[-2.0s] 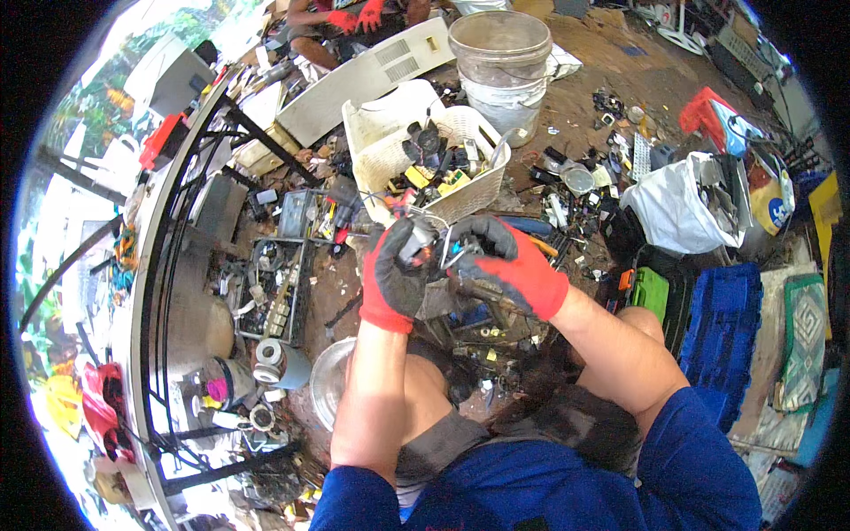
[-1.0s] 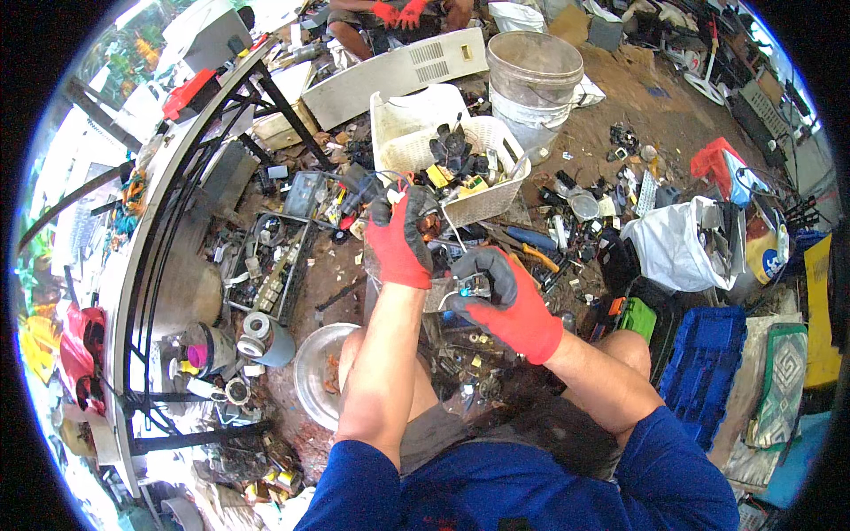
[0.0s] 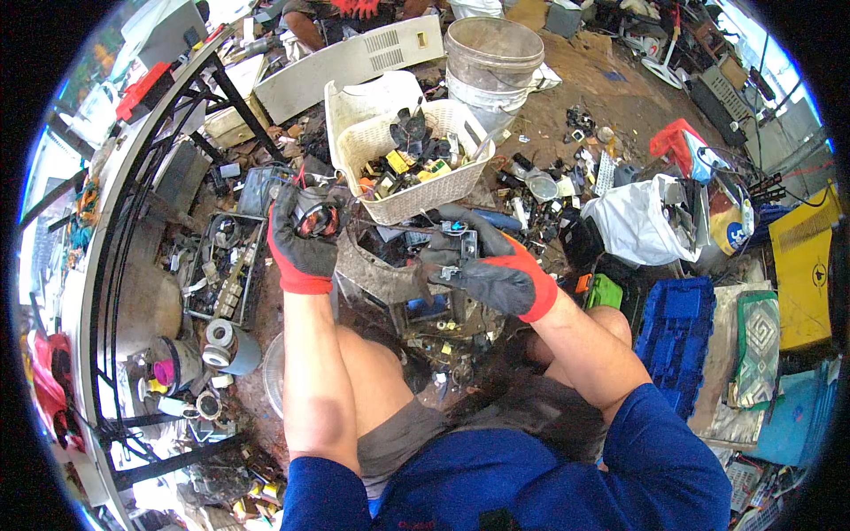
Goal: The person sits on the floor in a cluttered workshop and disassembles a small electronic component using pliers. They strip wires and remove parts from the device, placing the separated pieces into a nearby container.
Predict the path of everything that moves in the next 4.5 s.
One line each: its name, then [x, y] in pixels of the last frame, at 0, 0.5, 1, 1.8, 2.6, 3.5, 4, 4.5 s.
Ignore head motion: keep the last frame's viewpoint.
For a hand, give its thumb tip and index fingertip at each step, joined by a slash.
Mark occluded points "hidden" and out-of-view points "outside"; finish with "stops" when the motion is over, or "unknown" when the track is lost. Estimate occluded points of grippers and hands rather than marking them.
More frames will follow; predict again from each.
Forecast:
small round metal motor stator: [316, 218] [333, 211] [335, 210] [329, 212] [330, 214] [336, 201] [356, 196] [364, 209]
metal motor end bracket with blue parts: [462, 248] [498, 227] [494, 232] [473, 230] [472, 237] [497, 218] [577, 152] hidden
bunch of red, blue and white wires: [301, 179] [320, 172] [321, 173] [315, 175] [316, 176] hidden hidden hidden
left hand: [287, 191]/[300, 173] [295, 189]/[323, 166] [294, 191]/[323, 166] [284, 195]/[316, 163] [289, 195]/[319, 168] [293, 185]/[317, 180] [328, 173]/[346, 161] [317, 200]/[337, 189]
right hand: [470, 268]/[446, 211] [511, 256]/[476, 185] [507, 268]/[470, 190] [462, 268]/[475, 194] [457, 267]/[478, 205] [530, 201]/[506, 204] [571, 167]/[566, 143] unknown

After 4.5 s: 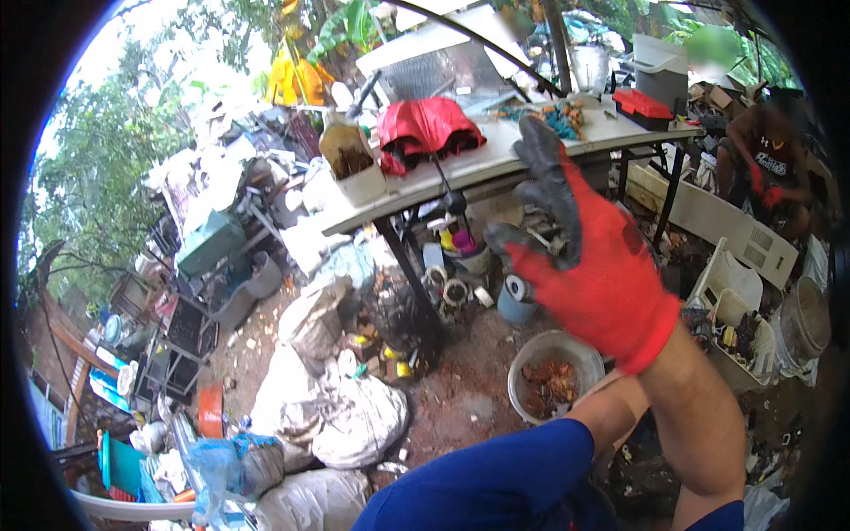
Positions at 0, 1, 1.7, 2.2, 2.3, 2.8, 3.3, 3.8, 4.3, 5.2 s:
small round metal motor stator: [713, 341] [708, 361] [727, 396] [728, 404] [729, 402] [715, 387] [708, 404] [710, 401] [713, 398] [709, 385]
bunch of red, blue and white wires: hidden [723, 336] [747, 380] [748, 391] [746, 390] [731, 388] [710, 424] [709, 425] [718, 426] [697, 423]
strip of pale yellow tape: hidden hidden [733, 379] [735, 386] [735, 385] [724, 395] [717, 411] [716, 411] [722, 410] [716, 399]
left hand: [700, 309]/[711, 316] [718, 334]/[726, 334] [709, 402]/[735, 364] [706, 429]/[734, 387] [713, 426]/[735, 387] [706, 401]/[733, 372] [697, 421]/[726, 393] [705, 419]/[723, 398] [709, 418]/[727, 389] [704, 403]/[723, 381]
right hand: [541, 238]/[552, 163] [734, 412]/[746, 396] [716, 421]/[745, 396] [722, 427]/[744, 402] [724, 428]/[742, 401] [730, 427]/[761, 411] [716, 427]/[723, 416] [719, 425]/[721, 416] [733, 414]/[730, 406] [708, 421]/[721, 405]

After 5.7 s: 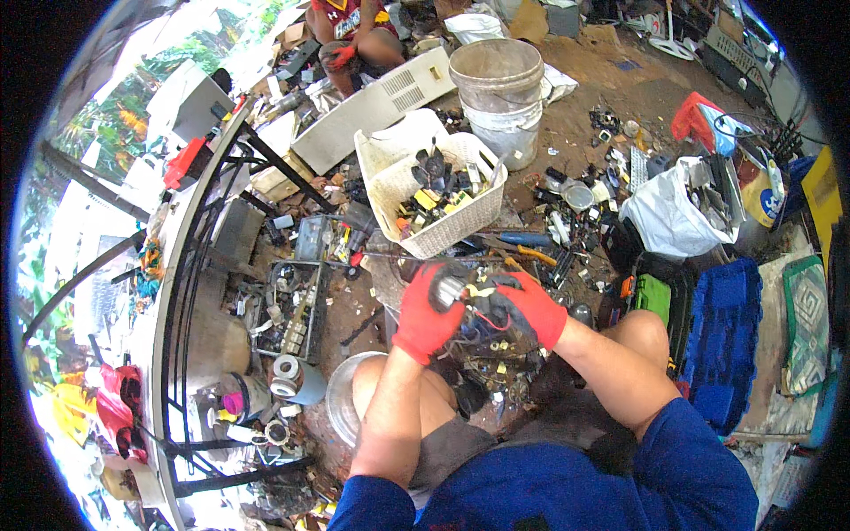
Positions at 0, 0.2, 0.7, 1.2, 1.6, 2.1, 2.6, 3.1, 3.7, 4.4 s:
small round metal motor stator: [449, 291] [459, 291] [430, 282] [399, 276] [427, 272] [410, 272] [400, 280] [435, 274] [397, 277] [409, 280]
bunch of red, blue and white wires: [489, 316] [481, 329] [463, 320] [464, 299] [452, 317] [454, 313] [447, 312] [470, 331] [473, 305] [441, 310]
strip of pale yellow tape: [479, 291] [476, 302] [448, 280] [409, 266] [450, 268] [439, 261] [426, 271] [469, 260] [436, 262] hidden
left hand: [459, 301]/[451, 267] [460, 301]/[452, 264] [432, 285]/[421, 262] [412, 284]/[405, 259] [439, 282]/[422, 251] [425, 273]/[409, 252] [412, 279]/[397, 259] [444, 283]/[428, 250] [412, 276]/[403, 257] [420, 271]/[414, 258]
right hand: [494, 290]/[492, 279] [487, 304]/[484, 292] [474, 304]/[467, 292] [496, 264]/[487, 258] [460, 308]/[463, 272] [466, 309]/[459, 291] [457, 340]/[456, 313] [469, 297]/[456, 288] [470, 305]/[460, 293] [449, 319]/[447, 282]

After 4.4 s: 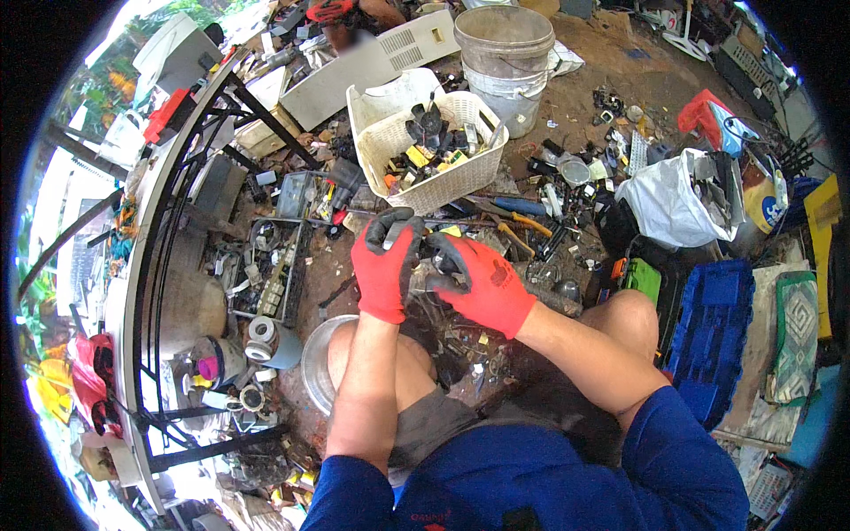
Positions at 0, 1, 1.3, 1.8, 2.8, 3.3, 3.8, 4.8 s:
small round metal motor stator: [398, 238] [408, 211] [448, 183] [407, 195] [337, 255] [338, 249] [244, 357] [284, 416]
bunch of red, blue and white wires: [432, 272] [473, 302] [535, 256] [509, 260] [418, 246] [418, 271] [459, 325] hidden
strip of pale yellow tape: hidden [450, 212] [449, 209] [448, 203] [349, 229] [354, 223] [235, 330] [277, 395]
left hand: [411, 228]/[405, 214] [433, 211]/[392, 198] [468, 193]/[438, 174] [420, 192]/[399, 185] [328, 239]/[330, 224] [315, 229]/[328, 217] [226, 350]/[225, 339] [271, 420]/[278, 403]
right hand: [440, 283]/[441, 243] [484, 280]/[467, 262] [546, 226]/[516, 222] [493, 275]/[506, 257] [408, 262]/[407, 227] [415, 264]/[406, 242] [452, 293]/[442, 250] [308, 353]/[299, 340]

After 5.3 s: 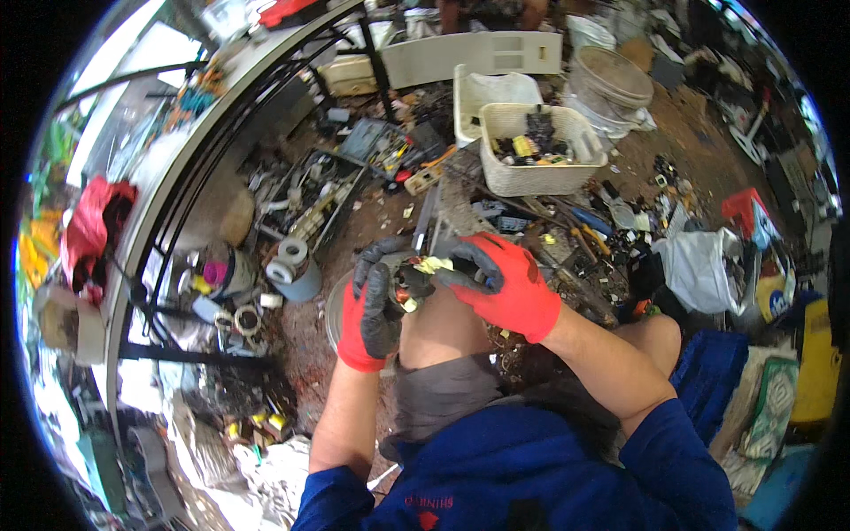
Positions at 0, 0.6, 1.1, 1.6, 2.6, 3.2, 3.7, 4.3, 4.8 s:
small round metal motor stator: [409, 281] [515, 272] [498, 277] [482, 264] [494, 275] [478, 260] [471, 259] [467, 239] [486, 247]
strip of pale yellow tape: [433, 265] [537, 270] [524, 272] [511, 262] [513, 277] [490, 255] [476, 259] [466, 227] [484, 234]
left hand: [376, 267]/[398, 244] [523, 259]/[528, 243] [503, 261]/[506, 251] [498, 261]/[490, 251] [500, 263]/[497, 245] [463, 240]/[478, 236] [482, 253]/[465, 227] [492, 242]/[488, 226] [499, 252]/[502, 226]
right hand: [454, 287]/[454, 241] [551, 287]/[557, 268] [542, 274]/[542, 256] [530, 279]/[525, 269] [525, 302]/[530, 266] [519, 330]/[516, 298] [728, 291]/[724, 284] [699, 367]/[697, 365] [575, 460]/[573, 460]

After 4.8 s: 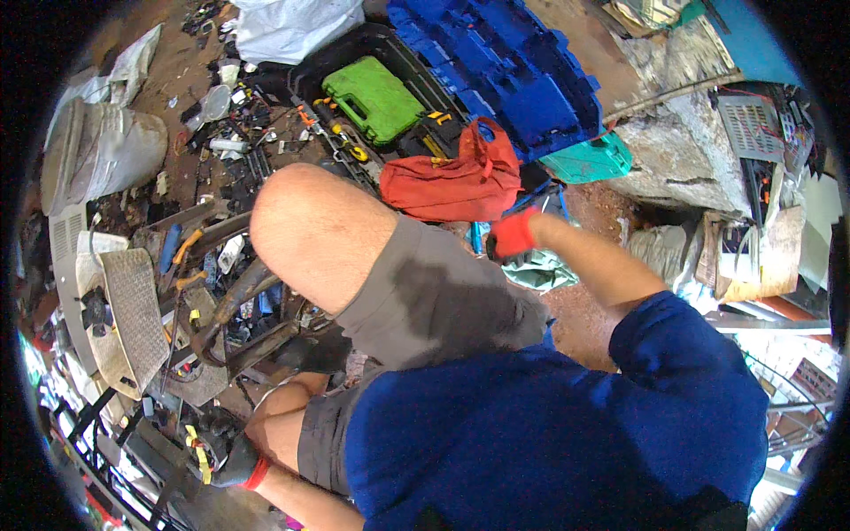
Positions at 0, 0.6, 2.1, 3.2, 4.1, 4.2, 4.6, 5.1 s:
small round metal motor stator: [209, 445] [216, 442] [177, 420] [183, 427] [210, 422] [205, 420] [199, 432] [200, 421]
strip of pale yellow tape: [199, 453] [212, 441] [171, 414] [180, 421] [215, 426] [205, 419] [179, 372] [202, 381]
left hand: [210, 418]/[187, 426] [201, 436]/[191, 414] [173, 434]/[160, 399] [173, 442]/[167, 413] [184, 435]/[186, 404] [183, 433]/[183, 403] [181, 450]/[176, 423] [178, 431]/[175, 407]
right hand: [499, 261]/[501, 251] [470, 233]/[480, 224] unknown

